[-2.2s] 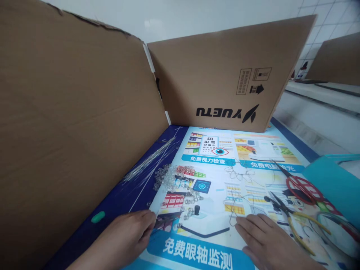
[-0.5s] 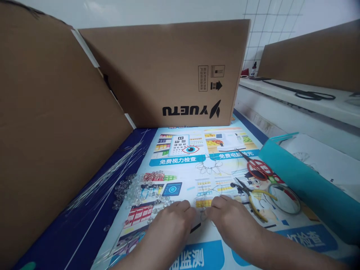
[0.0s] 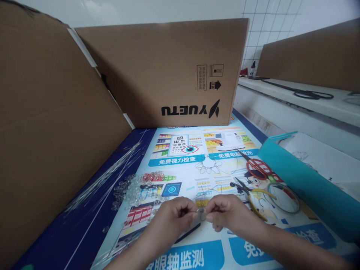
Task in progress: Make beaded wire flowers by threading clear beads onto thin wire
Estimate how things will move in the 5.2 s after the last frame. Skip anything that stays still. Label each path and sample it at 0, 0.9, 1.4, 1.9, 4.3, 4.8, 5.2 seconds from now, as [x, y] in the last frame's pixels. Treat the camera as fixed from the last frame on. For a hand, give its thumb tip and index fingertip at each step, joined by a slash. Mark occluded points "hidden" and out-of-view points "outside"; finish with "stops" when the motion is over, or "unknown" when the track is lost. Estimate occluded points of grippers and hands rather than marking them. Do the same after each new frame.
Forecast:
short thin silver wire: [202, 212] [204, 210] [203, 210] [204, 211] [207, 229] stops
left hand: [195, 215]/[196, 219] [206, 214]/[200, 220] stops
right hand: [207, 218]/[207, 218] [205, 213]/[209, 217] [205, 213]/[209, 217] [204, 212]/[209, 216] [213, 228]/[220, 231] stops

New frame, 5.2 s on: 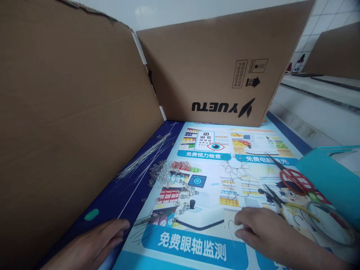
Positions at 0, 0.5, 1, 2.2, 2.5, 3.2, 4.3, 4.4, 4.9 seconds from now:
short thin silver wire: hidden [207, 212] [224, 210] [226, 210] [226, 211] [230, 209] [231, 208] [231, 208] [237, 229]
right hand: [240, 231]/[245, 236] [241, 227]/[227, 222] [240, 225]/[238, 226] [240, 221]/[238, 233] [241, 223]/[242, 235] [234, 208]/[235, 211] [233, 208]/[237, 214] [232, 209]/[237, 214] [242, 226]/[240, 223]

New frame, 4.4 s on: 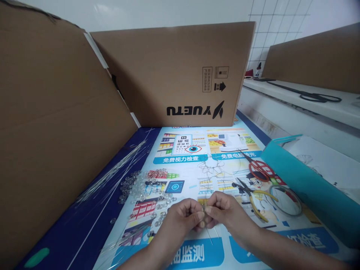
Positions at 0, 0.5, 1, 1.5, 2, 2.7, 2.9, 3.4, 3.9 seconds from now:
short thin silver wire: [205, 206] [213, 225] [212, 229] [212, 229] hidden hidden hidden hidden hidden
short thin silver wire: hidden hidden hidden hidden [196, 224] [200, 217] [200, 212] [202, 212] [202, 210]
left hand: [207, 211]/[201, 217] [183, 212]/[186, 218] [167, 227]/[175, 232] [172, 224]/[177, 229] [183, 236]/[188, 241] [183, 225]/[192, 232] [183, 221]/[192, 228] [201, 214]/[197, 218] [204, 213]/[198, 219]
right hand: [204, 207]/[210, 211] [217, 221]/[215, 218] [221, 224]/[219, 225] [217, 216]/[219, 221] [204, 237]/[199, 235] [211, 222]/[210, 230] [214, 217]/[210, 225] [203, 218]/[207, 219] [203, 217]/[208, 220]

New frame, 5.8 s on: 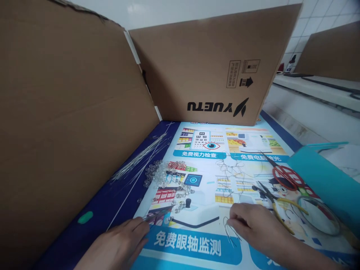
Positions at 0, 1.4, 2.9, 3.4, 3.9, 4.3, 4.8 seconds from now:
short thin silver wire: hidden [210, 212] [218, 204] [218, 205] [219, 206] [221, 206] [224, 207]
left hand: [142, 236]/[148, 238] [196, 226]/[196, 233] [206, 200]/[205, 211] [203, 206]/[204, 213] [204, 206]/[205, 212] [211, 201]/[210, 210] [224, 208]/[217, 215]
right hand: [232, 219]/[237, 228] [234, 217]/[222, 212] [235, 209]/[234, 212] [232, 214]/[234, 217] [240, 211]/[236, 217] [231, 211]/[230, 212] [228, 210]/[230, 213]

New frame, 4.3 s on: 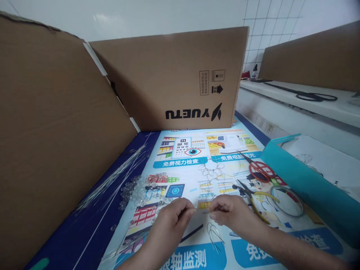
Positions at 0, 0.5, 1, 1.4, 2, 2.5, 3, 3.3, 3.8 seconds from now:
short thin silver wire: [202, 211] [205, 212] [204, 211] [206, 209] [216, 230] hidden hidden hidden hidden
left hand: [192, 209]/[192, 219] [204, 214]/[198, 223] [205, 214]/[200, 224] [204, 214]/[200, 222] [194, 212]/[195, 220] [193, 219]/[199, 228] [186, 224]/[193, 228] [187, 214]/[195, 218] [203, 215]/[197, 219]
right hand: [213, 215]/[212, 216] [207, 215]/[211, 218] [206, 217]/[211, 219] [206, 215]/[212, 216] [221, 220]/[223, 222] [216, 222]/[210, 223] [219, 221]/[215, 224] [215, 215]/[211, 221] [205, 222]/[209, 221]

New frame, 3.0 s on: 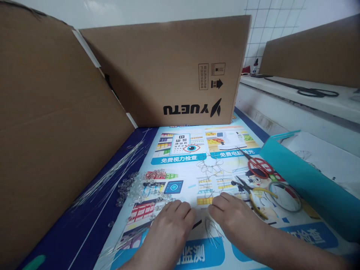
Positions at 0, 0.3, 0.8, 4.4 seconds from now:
short thin silver wire: [201, 209] [200, 209] [202, 211] [209, 231]
left hand: [184, 220]/[192, 224] [185, 210]/[193, 214] [201, 212]/[196, 216] [117, 245]/[134, 243]
right hand: [218, 217]/[214, 219] [213, 211]/[209, 217] [204, 218]/[207, 217] [208, 223]/[209, 231]

